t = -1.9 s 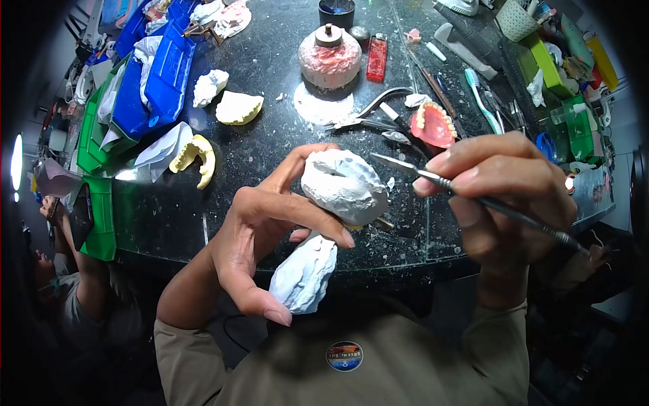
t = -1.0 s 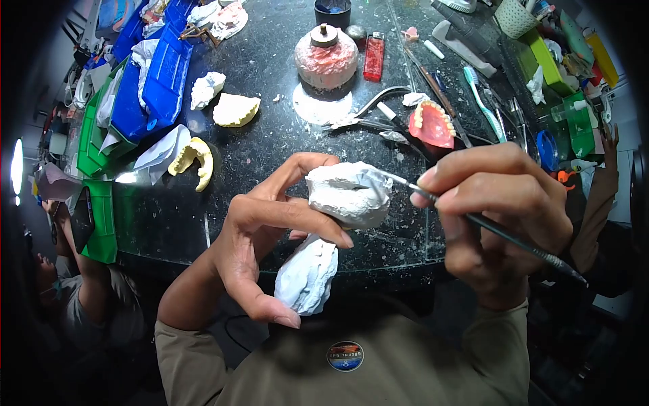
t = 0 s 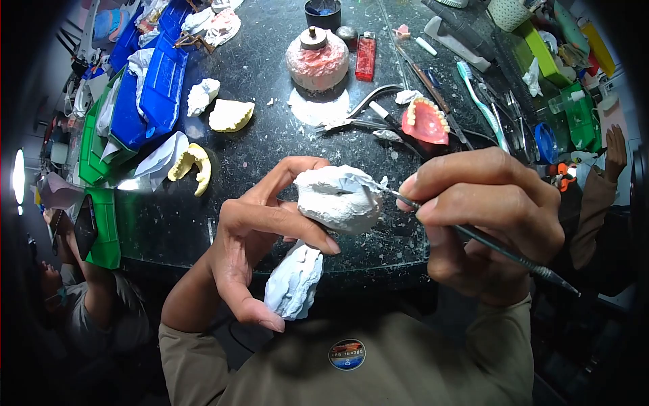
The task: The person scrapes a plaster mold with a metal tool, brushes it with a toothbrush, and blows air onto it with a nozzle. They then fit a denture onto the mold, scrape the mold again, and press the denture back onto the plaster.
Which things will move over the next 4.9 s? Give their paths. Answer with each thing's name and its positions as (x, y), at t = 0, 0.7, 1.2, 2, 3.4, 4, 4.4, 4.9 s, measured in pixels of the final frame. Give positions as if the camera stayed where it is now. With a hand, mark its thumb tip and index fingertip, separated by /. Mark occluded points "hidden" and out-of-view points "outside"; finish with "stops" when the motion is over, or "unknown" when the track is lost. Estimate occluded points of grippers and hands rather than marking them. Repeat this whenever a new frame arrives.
thick white plaster dental mold: (339, 198) (338, 200) (333, 201) (332, 222) (337, 225) (308, 163) (323, 171) (351, 164)
thin bluish-white plaster dental mold: (294, 281) (288, 283) (281, 285) (250, 289) (271, 300) (259, 243) (281, 255) (265, 175)
metal scraping tool: (467, 230) (468, 228) (465, 179) (481, 172) (471, 190) (454, 207) (387, 228) (392, 227)
left hand: (277, 336)/(330, 247) (267, 338)/(327, 248) (256, 338)/(324, 248) (195, 340)/(301, 274) (247, 356)/(311, 280) (222, 302)/(304, 203) (254, 308)/(320, 211) (259, 211)/(260, 123)
right hand: (429, 207)/(442, 210) (437, 204)/(443, 190) (422, 179)/(387, 169) (513, 172)/(418, 98) (431, 176)/(421, 148) (415, 134)/(387, 77) (354, 208)/(352, 144) (363, 197)/(369, 140)

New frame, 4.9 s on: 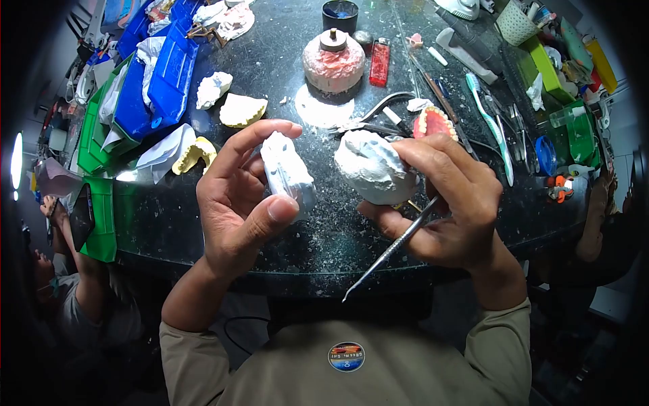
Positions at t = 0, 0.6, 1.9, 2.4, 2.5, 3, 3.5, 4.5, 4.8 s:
thin bluish-white plaster dental mold: (288, 174) (286, 168) (316, 186) stops
metal scraping tool: (411, 230) (397, 200) (425, 232) (425, 234) (428, 231) (430, 235) (433, 237) (425, 245) (427, 243)
left hand: (288, 209)/(281, 121) (272, 190)/(280, 119) (335, 223)/(322, 139) (338, 225)/(324, 145) (340, 226)/(326, 145) (340, 225)/(323, 145) (344, 225)/(323, 143) (345, 227)/(320, 148) (347, 227)/(320, 151)
right hand: (381, 200)/(395, 146) (379, 189)/(381, 160) (371, 206)/(375, 198) (373, 208)/(375, 198) (378, 201)/(379, 192) (376, 203)/(376, 195) (380, 206)/(378, 196) (370, 214)/(373, 197) (376, 211)/(376, 195)

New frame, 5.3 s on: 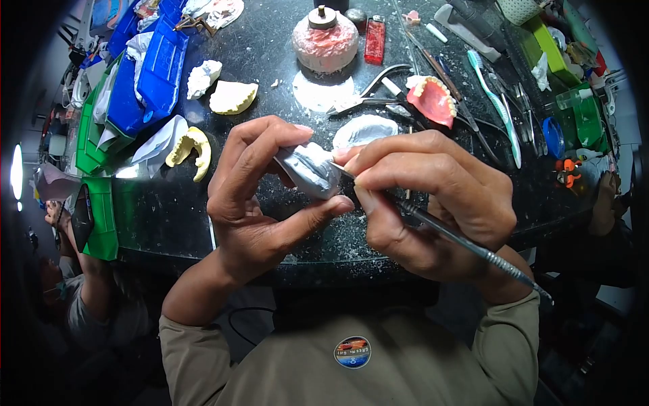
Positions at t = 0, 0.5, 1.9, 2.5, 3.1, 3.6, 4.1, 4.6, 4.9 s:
thick white plaster dental mold: (365, 135) (365, 135) (365, 135) (365, 135) (361, 133) (358, 146) (355, 151) (354, 153) (351, 158)
thin bluish-white plaster dental mold: (308, 170) (307, 168) (267, 132) (275, 133) (280, 141) (305, 161) (306, 164) (304, 172) (288, 185)
metal scraping tool: (437, 224) (470, 199) hidden (437, 205) (390, 179) (403, 212) (399, 220) (398, 220) (394, 228)
teal and white toothbrush: (499, 106) (499, 106) (412, 59) (363, 120) (471, 72) stops
left hand: (339, 205)/(309, 130) (316, 197)/(313, 122) (249, 143)/(270, 93) (259, 151)/(276, 97) (284, 155)/(286, 103) (309, 185)/(317, 130) (310, 187)/(321, 132) (296, 179)/(320, 127) (258, 175)/(322, 139)
right hand: (370, 191)/(369, 175) (473, 213)/(399, 124) (448, 110)/(441, 83) (413, 144)/(390, 120) (367, 168)/(385, 149) (366, 182)/(392, 156) (360, 195)/(386, 160) (357, 196)/(383, 162) (360, 199)/(382, 166)

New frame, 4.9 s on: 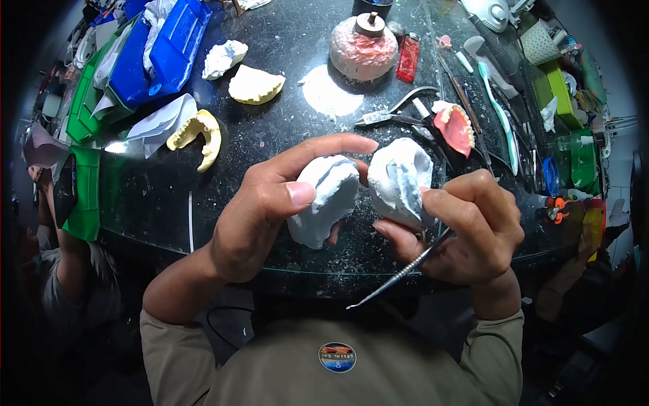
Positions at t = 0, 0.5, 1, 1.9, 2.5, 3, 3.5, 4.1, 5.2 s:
thick white plaster dental mold: (401, 183) (400, 187) (396, 197) (390, 164) (395, 172) stops
thin bluish-white plaster dental mold: (324, 199) (322, 201) (324, 200) (318, 165) (329, 194) (325, 204) (334, 227) (334, 234) (332, 242)
metal scraping tool: (425, 255) (423, 260) (402, 264) (401, 217) (503, 198) (501, 209) (481, 226) (477, 223) (463, 221)
left hand: (311, 189)/(355, 153) (308, 192)/(359, 157) (296, 195)/(366, 161) (305, 169)/(330, 107) (293, 160)/(358, 131) (284, 149)/(364, 143) (307, 153)/(388, 187) (312, 169)/(382, 197) (325, 177)/(379, 224)
right hand: (392, 221)/(425, 195) (391, 227)/(425, 199) (381, 221)/(405, 221) (384, 194)/(402, 179) (487, 204)/(473, 171) (469, 207)/(469, 181) (436, 240)/(434, 201) (418, 238)/(420, 207) (394, 232)/(393, 216)

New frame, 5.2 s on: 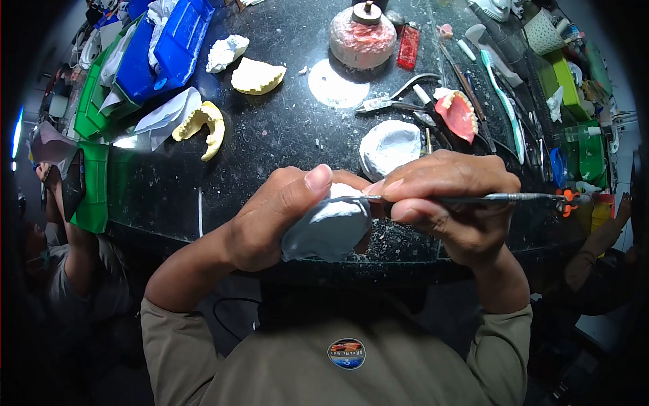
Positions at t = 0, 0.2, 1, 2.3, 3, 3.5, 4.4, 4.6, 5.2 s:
thick white plaster dental mold: (390, 149) (390, 149) (393, 170) (405, 141) stops
thin bluish-white plaster dental mold: (329, 223) (331, 222) (301, 170) (310, 186) (320, 212) (324, 213) (325, 213) (328, 213) (309, 143)
metal scraping tool: (461, 200) (468, 183) (436, 184) (497, 166) (455, 220) (455, 212) (456, 218) (465, 215) (422, 192)
teal and white toothbrush: (507, 105) (507, 105) (507, 105) (507, 105) (507, 105) (507, 105) (507, 105) (507, 105) (514, 90)
left hand: (319, 156)/(378, 208) (317, 154)/(382, 208) (251, 101)/(341, 134) (275, 123)/(363, 160) (301, 140)/(381, 186) (316, 151)/(370, 191) (325, 159)/(369, 193) (326, 157)/(369, 195) (248, 98)/(328, 81)
right hand: (390, 212)/(388, 195) (448, 197)/(420, 171) (369, 215)/(394, 127) (462, 157)/(445, 87) (400, 209)/(407, 197) (403, 210)/(404, 199) (405, 215)/(401, 199) (428, 214)/(415, 188) (511, 95)/(520, 95)

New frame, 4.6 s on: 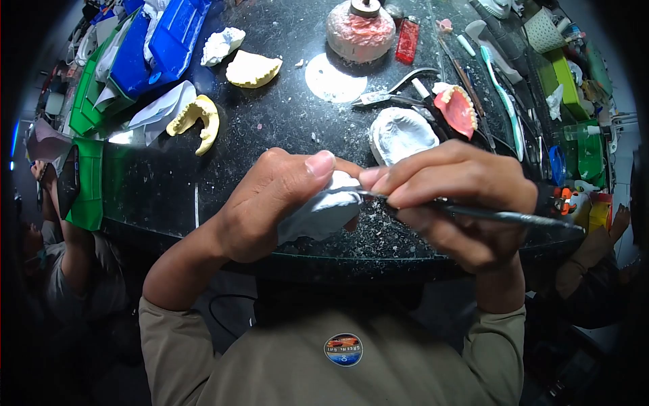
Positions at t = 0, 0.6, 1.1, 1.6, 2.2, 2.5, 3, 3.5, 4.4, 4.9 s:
thick white plaster dental mold: (404, 137) (404, 137) (404, 137) (404, 137) (404, 137) (404, 137) (404, 137) (389, 139) (396, 137) (395, 143)
thin bluish-white plaster dental mold: (322, 207) (304, 135) (240, 60) (262, 76) (252, 66) (252, 67) (293, 109) (295, 112) (309, 132) (309, 134)
metal scraping tool: (464, 210) (420, 186) (389, 171) (383, 163) (383, 175) (383, 174) (401, 165) (414, 158) (437, 188) (433, 190)
teal and white toothbrush: (507, 101) (513, 86) (328, 130) (325, 110) (326, 120) (322, 120) (503, 96) (496, 87) stops
left hand: (321, 149)/(365, 189) (241, 88)/(324, 73) (251, 100)/(239, 26) (254, 108)/(223, 32) (277, 107)/(241, 28) (244, 101)/(228, 28) (217, 68)/(305, 58) (229, 74)/(304, 65) (281, 101)/(313, 89) (283, 101)/(314, 94)
right hand: (426, 209)/(413, 181) (510, 91)/(519, 91) (368, 184)/(366, 151) (359, 181)/(368, 150) (361, 185)/(368, 159) (362, 185)/(369, 158) (515, 90)/(522, 84) (384, 185)/(401, 102) (386, 218)/(419, 97) (382, 224)/(415, 100)

